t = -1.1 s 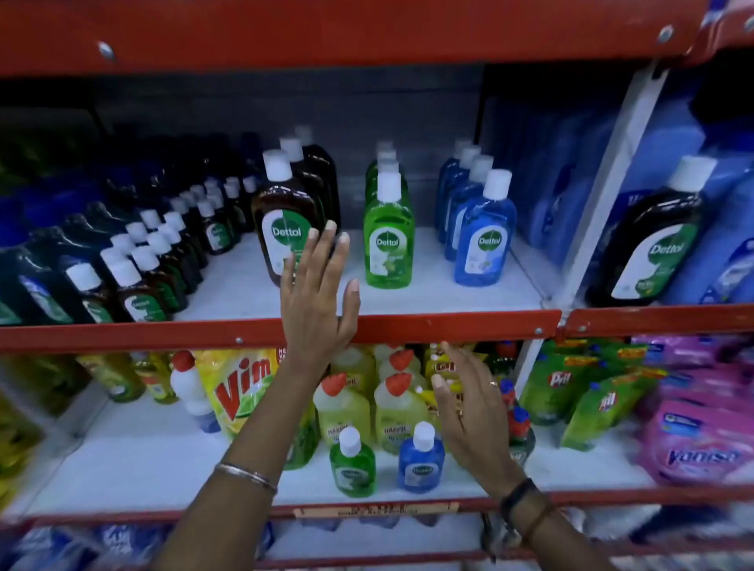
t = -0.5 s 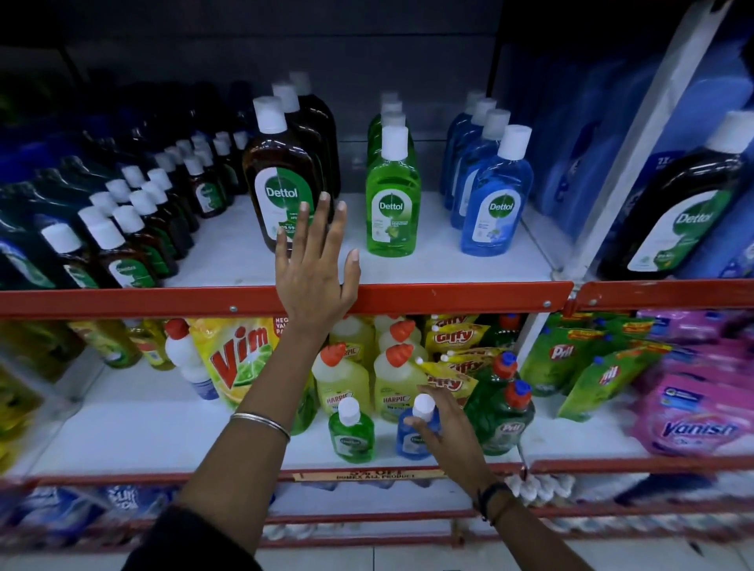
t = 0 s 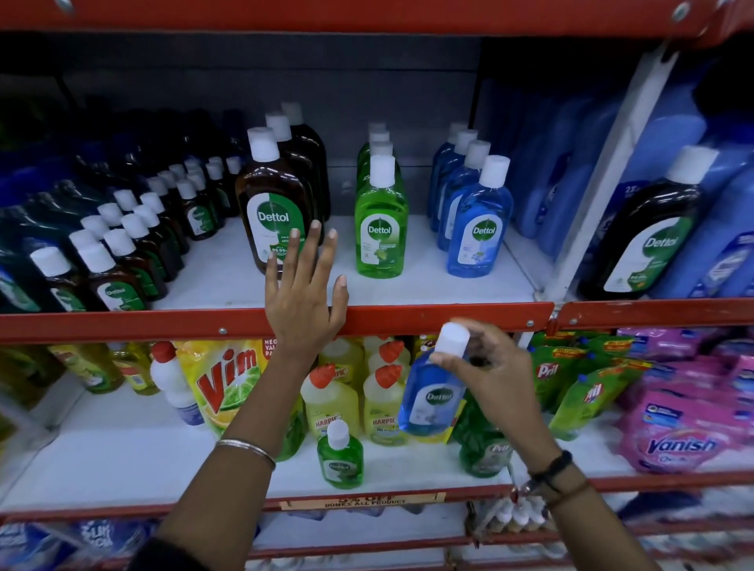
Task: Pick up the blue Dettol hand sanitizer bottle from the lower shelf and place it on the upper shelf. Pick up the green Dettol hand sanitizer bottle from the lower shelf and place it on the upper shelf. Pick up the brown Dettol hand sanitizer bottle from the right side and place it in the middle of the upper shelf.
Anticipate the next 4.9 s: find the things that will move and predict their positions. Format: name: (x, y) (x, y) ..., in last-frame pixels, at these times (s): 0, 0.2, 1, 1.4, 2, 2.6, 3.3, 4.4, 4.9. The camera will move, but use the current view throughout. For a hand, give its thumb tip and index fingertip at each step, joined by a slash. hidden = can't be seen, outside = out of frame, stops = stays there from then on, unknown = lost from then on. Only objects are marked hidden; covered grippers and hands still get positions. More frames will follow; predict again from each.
blue Dettol bottle: (432, 391) (469, 313) (494, 247) stops
green Dettol bottle: (341, 459) (341, 459) (341, 459) (341, 459) (341, 448) (380, 260) (378, 250) stops
large brown Dettol bottle: (646, 237) (646, 237) (646, 237) (646, 237) (646, 237) (646, 237) (646, 237) (653, 240) (559, 213)
left hand: (337, 272)/(324, 229) (338, 272)/(324, 229) (335, 269)/(324, 229) (306, 273)/(292, 232) (305, 277)/(296, 238) (303, 277)/(296, 239) (303, 279)/(295, 239) (301, 279)/(288, 241) (257, 272)/(240, 233)
right hand: (435, 359)/(447, 327) (482, 265)/(503, 231) (500, 198)/(521, 174) (411, 351)/(412, 325) (335, 435)/(340, 410) (400, 182)/(414, 158) (372, 197)/(387, 166) (602, 241)/(711, 223) (484, 223)/(623, 183)

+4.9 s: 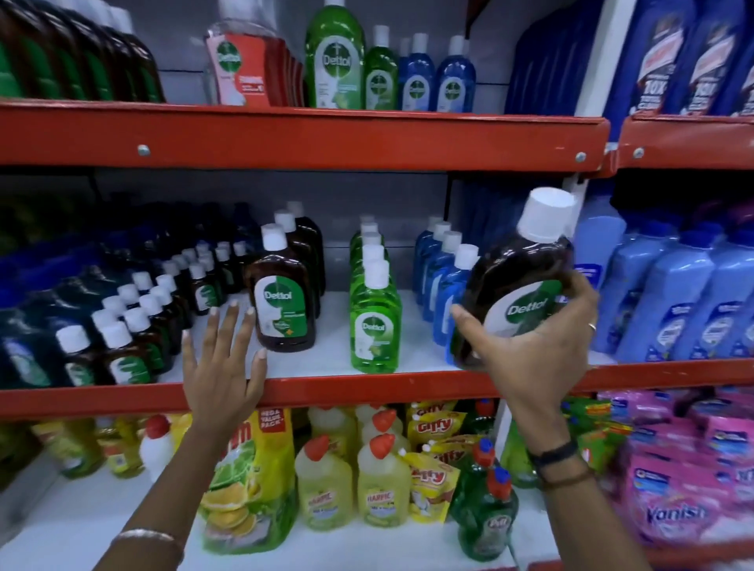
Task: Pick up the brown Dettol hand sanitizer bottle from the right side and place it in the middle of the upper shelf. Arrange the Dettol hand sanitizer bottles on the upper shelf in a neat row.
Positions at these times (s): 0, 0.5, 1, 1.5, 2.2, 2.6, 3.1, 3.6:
large brown Dettol bottle: (515, 294) (297, 298) (290, 311) (283, 315) (270, 316) stops
left hand: (260, 346)/(246, 311) (235, 350)/(224, 311) (235, 354)/(225, 314) (236, 330)/(248, 295) (224, 327)/(237, 297) (325, 324)/(342, 298) (332, 313)/(351, 291) (353, 319)/(353, 293)
right hand: (456, 303)/(559, 272) (240, 311)/(333, 272) (239, 321)/(321, 292) (308, 308)/(304, 302) (307, 322)/(299, 305) (412, 330)/(413, 304) (427, 313)/(399, 302) (457, 319)/(428, 305)

